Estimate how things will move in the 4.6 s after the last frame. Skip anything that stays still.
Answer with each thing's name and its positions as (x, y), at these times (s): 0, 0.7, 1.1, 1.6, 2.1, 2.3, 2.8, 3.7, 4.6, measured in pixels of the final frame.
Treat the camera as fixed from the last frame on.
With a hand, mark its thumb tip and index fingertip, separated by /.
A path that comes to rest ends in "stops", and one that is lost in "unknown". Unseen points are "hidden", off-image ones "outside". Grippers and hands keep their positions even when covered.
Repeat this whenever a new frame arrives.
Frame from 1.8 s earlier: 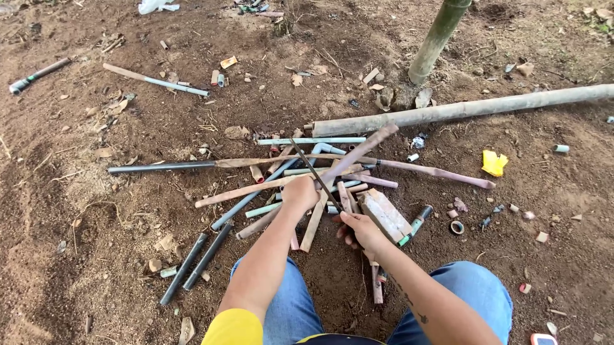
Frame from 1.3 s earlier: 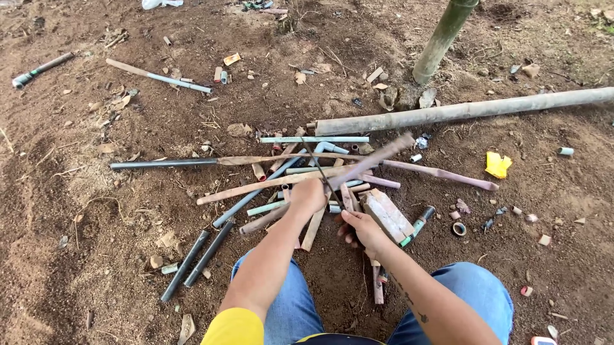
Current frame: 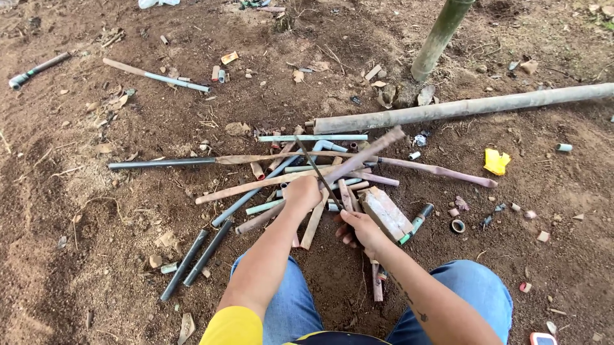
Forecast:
dirty purple PVC pipe: (322, 180) (323, 182) (326, 183) (329, 186) (321, 181) (330, 187) (325, 182) (318, 191) (326, 196)
thin dark hacksaw blade: (319, 172) (318, 173) (319, 172) (321, 172) (317, 173) (321, 171) (317, 171) (313, 188) (316, 188)
left hand: (319, 192)/(312, 193) (320, 193)/(311, 194) (321, 193)/(313, 193) (322, 194)/(316, 195) (319, 192)/(311, 192) (324, 195)/(316, 195) (319, 191)/(312, 192) (311, 203)/(305, 204) (315, 208)/(310, 207)
right hand: (342, 210)/(337, 219) (342, 210)/(336, 219) (343, 209)/(337, 218) (343, 209)/(337, 219) (342, 210)/(337, 219) (343, 209)/(336, 220) (341, 210)/(335, 220) (339, 230)/(335, 238) (340, 228)/(336, 236)

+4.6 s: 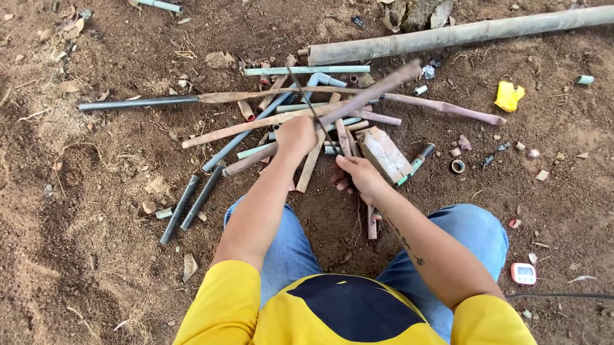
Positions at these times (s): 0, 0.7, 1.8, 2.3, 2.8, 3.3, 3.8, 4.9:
dirty purple PVC pipe: (323, 121) (326, 120) (319, 116) (318, 115) (324, 121) (323, 121) (322, 126) (325, 134)
thin dark hacksaw blade: (313, 112) (320, 118) (320, 130) (320, 126) (323, 127) (329, 131) (326, 133) (322, 137)
left hand: (312, 134)/(306, 134) (313, 133)/(308, 132) (311, 129)/(304, 130) (309, 130)/(306, 129) (311, 134)/(307, 134) (317, 131)/(309, 129) (315, 143)/(305, 137) (314, 144)/(310, 147)
right hand: (339, 156)/(334, 165) (340, 152)/(335, 164) (338, 154)/(335, 166) (337, 152)/(336, 166) (336, 152)/(331, 162) (342, 158)/(336, 170) (337, 152)/(331, 164) (338, 162)/(335, 178)

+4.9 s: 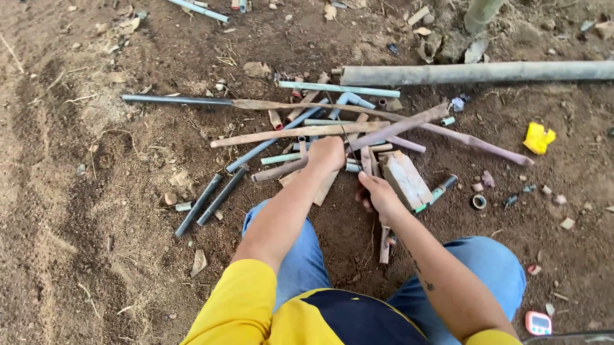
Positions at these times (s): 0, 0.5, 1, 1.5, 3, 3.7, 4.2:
dirty purple PVC pipe: (352, 145) (342, 130) (348, 106) (340, 109) (332, 126) (330, 125) (334, 122)
thin dark hacksaw blade: (350, 147) (344, 145) (343, 122) (341, 132) (345, 129) (339, 121) (341, 119)
left hand: (340, 153)/(336, 155) (331, 138)/(327, 142) (343, 125)/(338, 126) (329, 127)/(325, 118) (339, 134)/(326, 135) (337, 129)/(326, 133) (342, 131)/(329, 136)
right hand: (362, 172)/(357, 188) (359, 171)/(355, 180) (372, 164)/(362, 169) (365, 174)/(361, 173) (369, 160)/(366, 160) (370, 160)/(364, 162) (373, 161)/(364, 165)

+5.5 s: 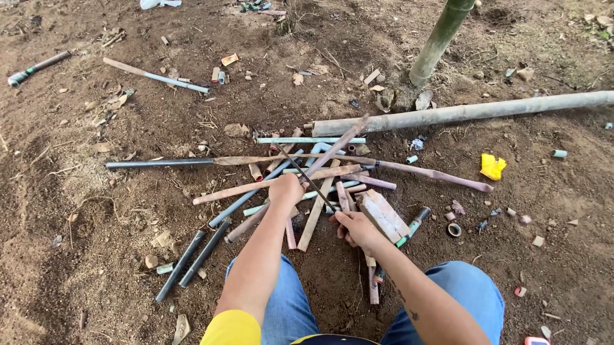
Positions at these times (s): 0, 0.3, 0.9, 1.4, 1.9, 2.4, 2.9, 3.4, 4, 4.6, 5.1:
thin dark hacksaw blade: (306, 178) (308, 179) (307, 177) (305, 178) (306, 180) (305, 179) (309, 185) (304, 182) (312, 188) (321, 197) (318, 191)
left hand: (303, 185)/(295, 191) (307, 185)/(295, 191) (303, 180)/(294, 189) (302, 182)/(292, 189) (302, 181)/(294, 189) (302, 181)/(293, 188) (300, 181)/(290, 187) (302, 185)/(291, 192) (298, 183)/(296, 191) (301, 185)/(302, 184) (303, 181)/(303, 180)
right hand: (339, 211)/(333, 220) (343, 210)/(337, 219) (341, 212)/(335, 222) (342, 213)/(337, 222) (345, 212)/(340, 222) (344, 212)/(340, 223) (340, 215)/(338, 224) (340, 216)/(336, 225) (345, 218)/(341, 228) (357, 224)/(355, 230) (354, 222)/(353, 232)

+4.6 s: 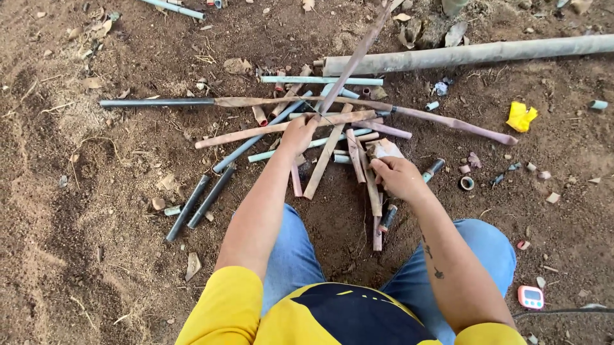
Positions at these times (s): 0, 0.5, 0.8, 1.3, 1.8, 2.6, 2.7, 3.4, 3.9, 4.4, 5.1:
dirty purple PVC pipe: (324, 105) (323, 102) (322, 103) (315, 100) (322, 97) (324, 94) (326, 93) (329, 98) (317, 92) (327, 98) (328, 96)
thin dark hacksaw blade: (338, 132) (336, 125) (336, 127) (337, 130) (342, 127) (340, 117) (341, 116) (343, 118) (341, 117) (344, 115) (346, 113)
left hand: (315, 117)/(316, 117) (318, 113)/(317, 112) (316, 113)/(317, 112) (308, 112)/(308, 111) (318, 113)/(316, 113) (320, 106)/(317, 106) (319, 102)/(316, 102) (325, 107)/(324, 111) (313, 100)/(313, 105) (326, 107)/(322, 111) (327, 104)/(323, 111)
right hand: (376, 163)/(373, 169) (373, 161)/(370, 172) (371, 163)/(369, 162) (377, 166)/(374, 161) (380, 161)/(379, 158) (381, 152)/(380, 151) (380, 152)/(379, 151) (380, 151)/(378, 149) stops

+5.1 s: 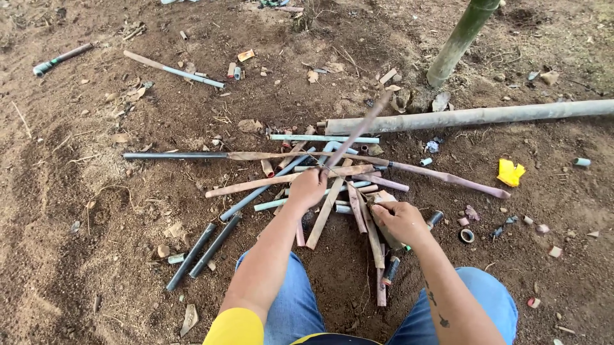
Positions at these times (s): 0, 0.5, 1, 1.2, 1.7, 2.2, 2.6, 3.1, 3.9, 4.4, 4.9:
dirty purple PVC pipe: (328, 166) (330, 167) (325, 167) (335, 172) (328, 169) (335, 173) (337, 176) (326, 171) (335, 176) (330, 172) (329, 173)
left hand: (327, 173)/(324, 178) (328, 175)/(327, 179) (324, 174)/(321, 181) (334, 178)/(329, 186) (327, 174)/(323, 183) (335, 182)/(331, 189) (337, 181)/(332, 188) (326, 178)/(321, 184) (335, 182)/(330, 189) (328, 179)/(323, 188) (326, 181)/(322, 190)

